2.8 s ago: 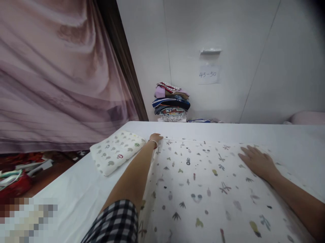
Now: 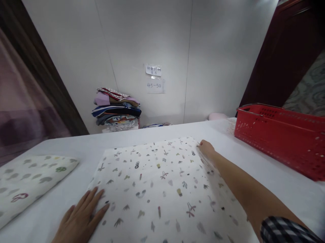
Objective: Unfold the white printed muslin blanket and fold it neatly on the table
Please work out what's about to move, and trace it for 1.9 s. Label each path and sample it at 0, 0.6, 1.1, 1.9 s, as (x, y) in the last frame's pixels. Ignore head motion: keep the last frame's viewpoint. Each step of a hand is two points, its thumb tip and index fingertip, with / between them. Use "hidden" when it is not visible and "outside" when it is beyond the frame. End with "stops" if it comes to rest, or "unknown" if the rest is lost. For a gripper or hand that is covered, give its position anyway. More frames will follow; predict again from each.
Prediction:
left hand: (98, 216)/(104, 200) (98, 216)/(102, 197) (99, 212)/(100, 193) (103, 208)/(103, 191)
right hand: (200, 146)/(200, 146) (195, 140)/(195, 139) (192, 138)/(192, 138) (198, 158)/(197, 152)

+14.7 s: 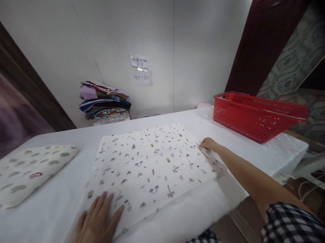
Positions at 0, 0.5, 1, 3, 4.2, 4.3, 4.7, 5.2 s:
left hand: (107, 228)/(118, 208) (113, 217)/(114, 199) (116, 211)/(111, 195) (110, 175)/(105, 168) (119, 143)/(111, 141) (119, 143)/(111, 141) (119, 143)/(111, 141) (112, 150)/(108, 147)

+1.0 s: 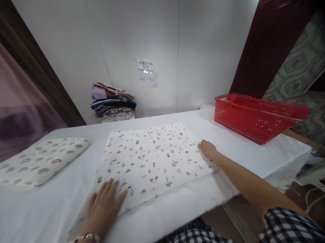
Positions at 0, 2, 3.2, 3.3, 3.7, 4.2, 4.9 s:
left hand: (121, 195)/(116, 182) (116, 164)/(112, 159) (124, 139)/(117, 137) (124, 139)/(117, 137) (125, 139)/(118, 137) (118, 145)/(115, 142) (120, 145)/(114, 142)

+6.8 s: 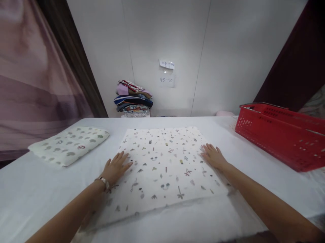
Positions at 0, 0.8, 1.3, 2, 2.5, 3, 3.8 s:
left hand: (128, 166)/(128, 157) (116, 198)/(118, 179) unknown
right hand: (203, 155)/(204, 148) (205, 144)/(206, 141) (201, 135)/(201, 137) (201, 135)/(203, 137) (193, 144)/(194, 138) (194, 148)/(194, 143) (193, 146)/(195, 141)

